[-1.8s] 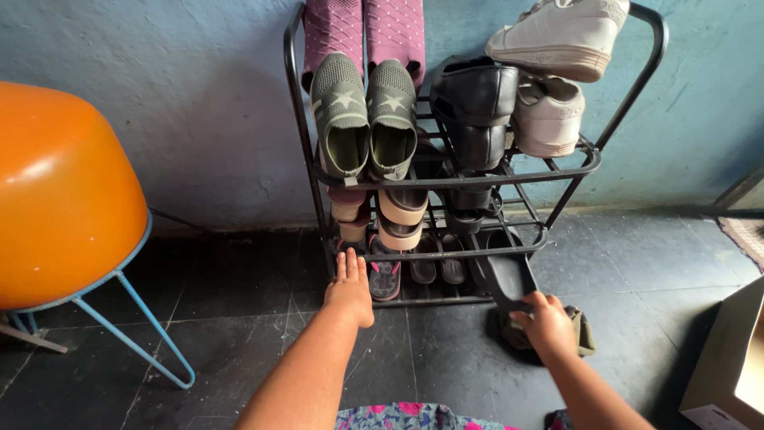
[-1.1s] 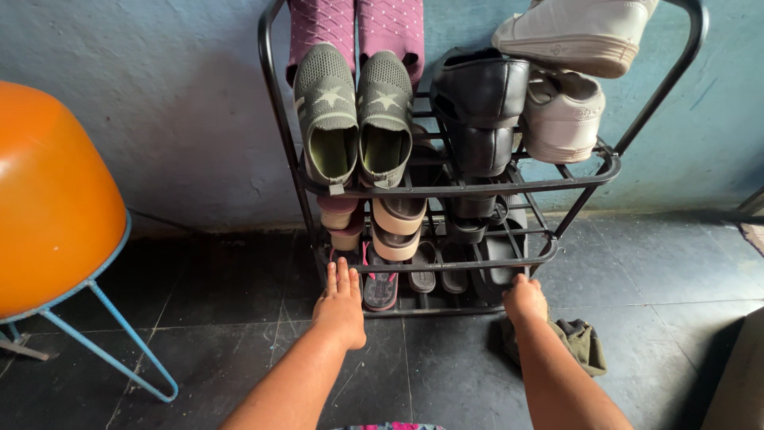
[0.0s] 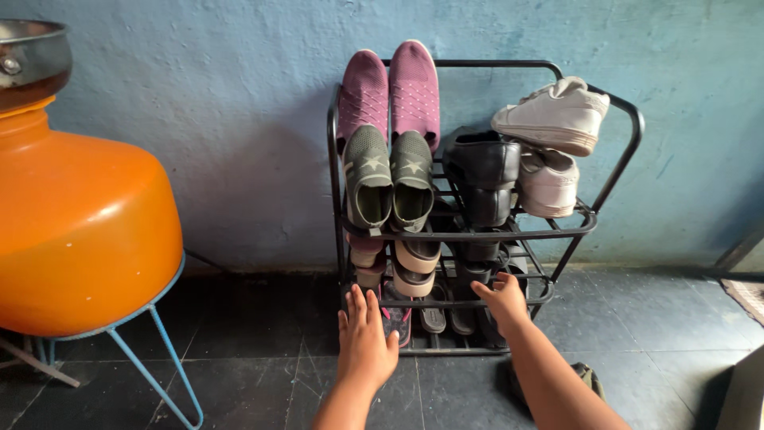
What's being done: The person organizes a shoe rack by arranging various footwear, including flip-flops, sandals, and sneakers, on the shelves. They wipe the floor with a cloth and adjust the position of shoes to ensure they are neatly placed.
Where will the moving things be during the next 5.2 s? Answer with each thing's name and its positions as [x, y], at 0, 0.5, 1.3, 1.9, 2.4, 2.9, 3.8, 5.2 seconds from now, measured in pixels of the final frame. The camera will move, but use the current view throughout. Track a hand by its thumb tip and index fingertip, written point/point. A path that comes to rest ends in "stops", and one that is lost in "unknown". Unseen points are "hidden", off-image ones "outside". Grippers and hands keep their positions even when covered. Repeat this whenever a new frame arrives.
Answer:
stacked pair of black sandals: [476, 258] [482, 252] [516, 249] [530, 252] stops
pair of beige platform sandals: [415, 265] [415, 265] [415, 265] [418, 260] [422, 257] [458, 256] [466, 270] [466, 270]
right hand: [473, 284]/[500, 274] [458, 270]/[492, 270] [494, 273]/[528, 269] [407, 289]/[440, 263] [417, 290]/[432, 276] [457, 291]/[473, 276] [379, 285]/[404, 260] [406, 319]/[428, 284]

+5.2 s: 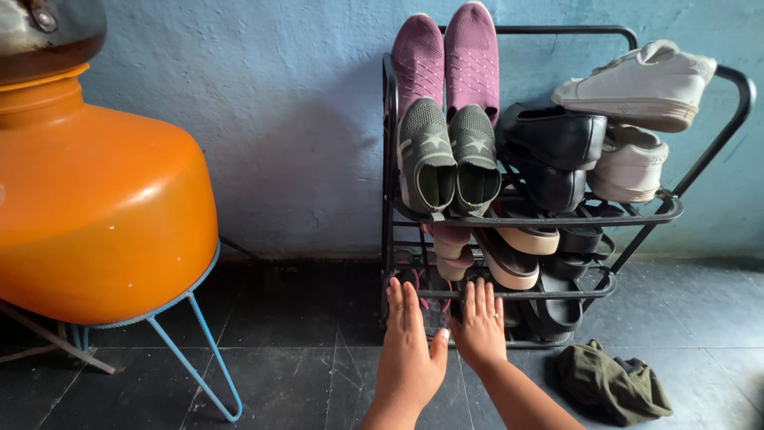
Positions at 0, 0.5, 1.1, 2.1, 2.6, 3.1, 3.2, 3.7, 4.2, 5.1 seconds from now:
left hand: [442, 331]/[402, 285] [451, 340]/[409, 288] [508, 295]/[476, 210] outside outside [519, 371]/[488, 267] [533, 344]/[513, 251] [501, 288]/[511, 233] [484, 278]/[488, 223] [476, 290]/[483, 225]
right hand: [447, 317]/[472, 280] [491, 397]/[503, 362] [572, 311]/[598, 267] [642, 343]/[708, 254] [564, 283]/[611, 209] [556, 253]/[585, 198] [557, 256]/[585, 202] [527, 273]/[546, 211] [524, 283]/[541, 217] [524, 288]/[538, 216]

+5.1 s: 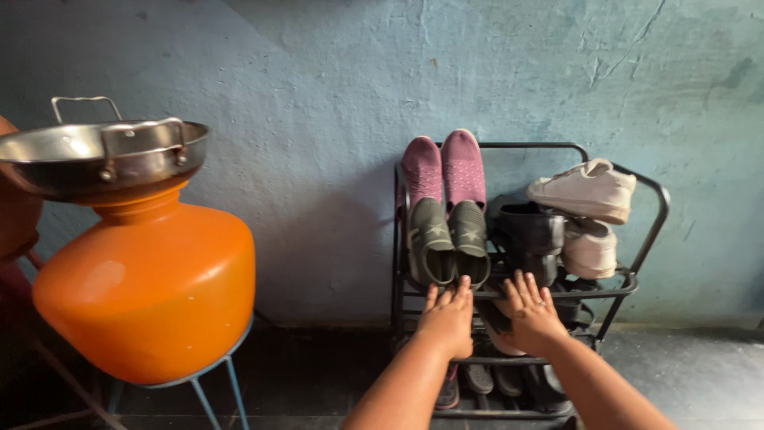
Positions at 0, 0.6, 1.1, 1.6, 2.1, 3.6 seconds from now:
left hand: [463, 340]/[466, 288] [476, 328]/[470, 286] [483, 337]/[480, 291] [482, 342]/[478, 292] [482, 340]/[479, 290] [479, 346]/[480, 290]
right hand: [503, 340]/[510, 281] [499, 346]/[511, 282] [497, 345]/[511, 284] [497, 343]/[508, 282] [537, 266]/[551, 227] [506, 278]/[546, 254]

